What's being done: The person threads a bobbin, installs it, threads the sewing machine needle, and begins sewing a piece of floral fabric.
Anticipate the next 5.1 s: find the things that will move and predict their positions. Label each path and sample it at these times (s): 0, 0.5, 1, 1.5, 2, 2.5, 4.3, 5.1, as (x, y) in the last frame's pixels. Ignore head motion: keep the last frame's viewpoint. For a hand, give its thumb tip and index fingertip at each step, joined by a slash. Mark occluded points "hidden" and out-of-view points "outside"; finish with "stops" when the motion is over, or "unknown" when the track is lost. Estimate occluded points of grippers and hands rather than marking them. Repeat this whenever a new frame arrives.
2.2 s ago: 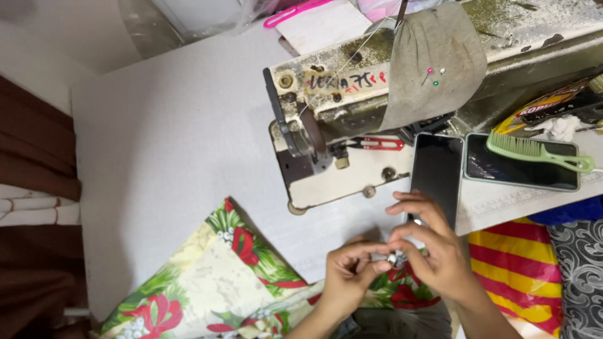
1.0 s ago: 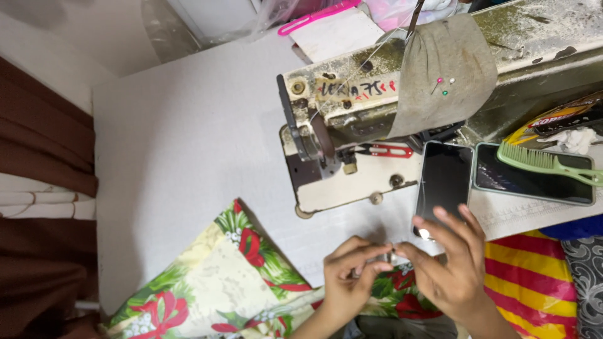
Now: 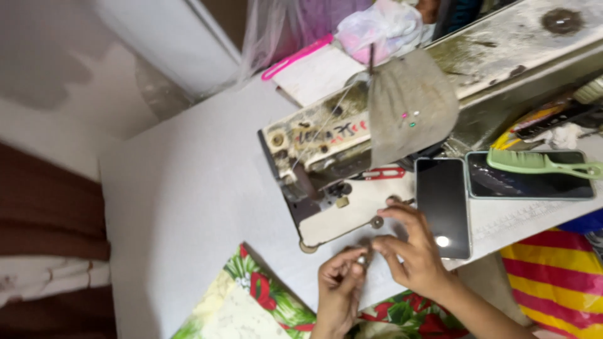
small metal bobbin: (363, 260) (377, 258) (382, 263) (412, 234) (451, 236) (549, 213) hidden hidden
red-handled screwdriver: hidden hidden hidden (530, 240) (534, 247) outside hidden hidden
white sewing thread: hidden hidden hidden hidden hidden hidden (439, 216) (435, 237)
left hand: (361, 266)/(362, 251) (375, 265)/(374, 249) (380, 270)/(381, 256) (407, 242)/(406, 233) (450, 243)/(440, 238) (531, 262)/(512, 221) (341, 194)/(337, 189) (303, 210)/(316, 206)
right hand: (380, 245)/(375, 244) (393, 106)/(392, 94) (407, 123)/(413, 123) (529, 243)/(548, 227) (502, 249)/(522, 231) (566, 225)/(582, 218) unknown

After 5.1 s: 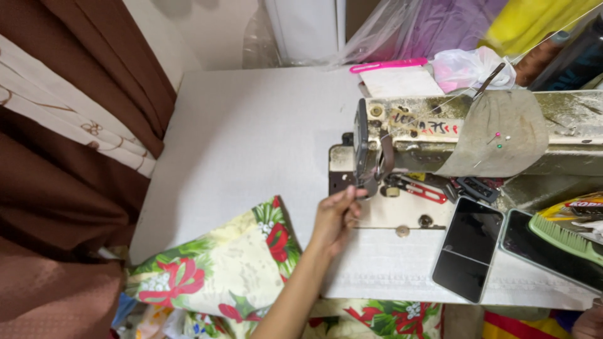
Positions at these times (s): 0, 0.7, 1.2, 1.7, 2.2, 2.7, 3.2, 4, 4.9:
small metal bobbin: hidden outside outside outside hidden hidden hidden (585, 265) (496, 235)
red-handled screwdriver: hidden outside outside outside outside outside (599, 240) outside (547, 315)
green plastic comb: (575, 243) (575, 243) (575, 243) (575, 243) (576, 253) stops
white sewing thread: (464, 257) (469, 257) (555, 221) outside (580, 227) (487, 212) (506, 252) hidden (497, 251)

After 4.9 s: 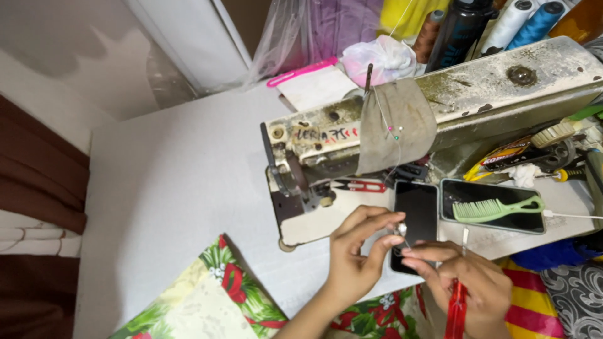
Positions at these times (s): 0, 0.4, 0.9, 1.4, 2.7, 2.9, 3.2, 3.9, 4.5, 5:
small metal bobbin: (401, 229) (399, 242) (402, 250) (403, 231) (595, 182) outside outside outside outside outside
red-handled screwdriver: (459, 292) (454, 259) (451, 257) (590, 298) outside outside outside outside outside outside
white sewing thread: (407, 243) (403, 215) (407, 206) (421, 239) (424, 217) (432, 209) (438, 200) (427, 216) stops
left hand: (394, 231)/(403, 217) (390, 242)/(402, 230) (395, 248)/(403, 239) (402, 236)/(406, 219) (520, 228)/(520, 209) (530, 217)/(533, 200) (530, 208)/(538, 199) (522, 262)/(508, 255) stops
right hand: (408, 262)/(439, 286) (414, 232)/(439, 261) (417, 232)/(435, 262) (555, 274)/(517, 260) outside outside outside outside outside outside

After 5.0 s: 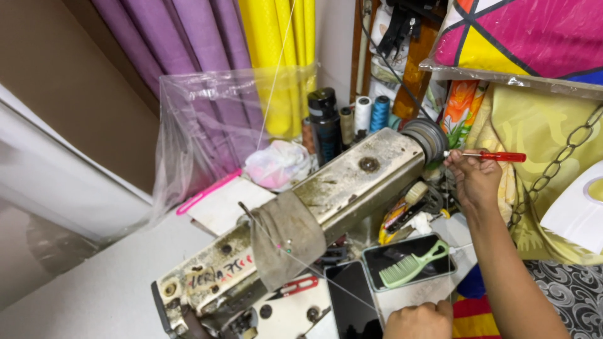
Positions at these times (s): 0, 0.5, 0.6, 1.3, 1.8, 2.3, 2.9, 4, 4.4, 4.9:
left hand: (443, 316)/(435, 312) (439, 319)/(434, 311) (436, 317)/(431, 310) (439, 316)/(434, 314) (434, 313)/(427, 307) (436, 320)/(427, 301) (438, 317)/(429, 301) (432, 310)/(427, 301) stops

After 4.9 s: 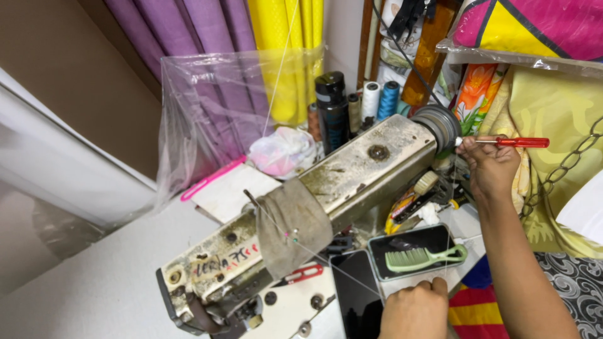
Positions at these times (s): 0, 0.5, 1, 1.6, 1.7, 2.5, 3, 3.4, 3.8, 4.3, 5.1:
left hand: (438, 300)/(432, 291) (437, 300)/(432, 290) (441, 300)/(434, 291) (445, 299)/(438, 293) (444, 300)/(438, 292) (437, 288)/(433, 283) (431, 292)/(432, 281) (435, 298)/(434, 282) (436, 296)/(434, 284) (431, 291)/(429, 284) (429, 287)/(427, 283)

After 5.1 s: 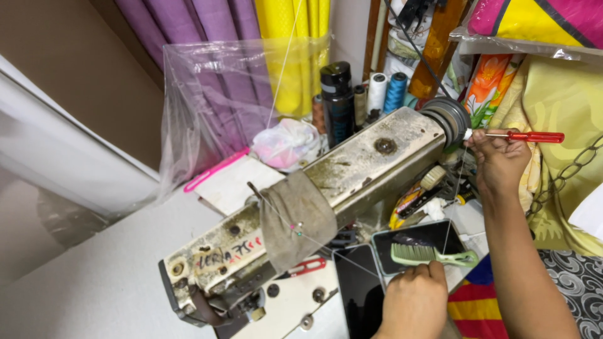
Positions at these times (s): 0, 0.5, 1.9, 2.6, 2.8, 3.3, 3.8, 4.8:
small metal bobbin: (468, 134) (467, 135) (469, 133) (454, 253) outside outside outside outside
red-handled screwdriver: (516, 136) (516, 137) (518, 137) (518, 245) (458, 336) (412, 262) (349, 216) hidden
white sewing thread: (362, 267) (360, 267) (360, 268) (370, 310) (374, 330) (282, 292) (250, 311) outside
left hand: (433, 283)/(432, 279) (427, 277)/(428, 275) (426, 281)/(427, 277) (434, 333)/(424, 282) outside outside outside outside
right hand: (474, 132)/(482, 133) (474, 133)/(483, 134) (475, 131)/(483, 133) (470, 260)/(486, 246) outside/(426, 337) (400, 285)/(399, 266) (366, 234)/(377, 243) (300, 278)/(295, 279)

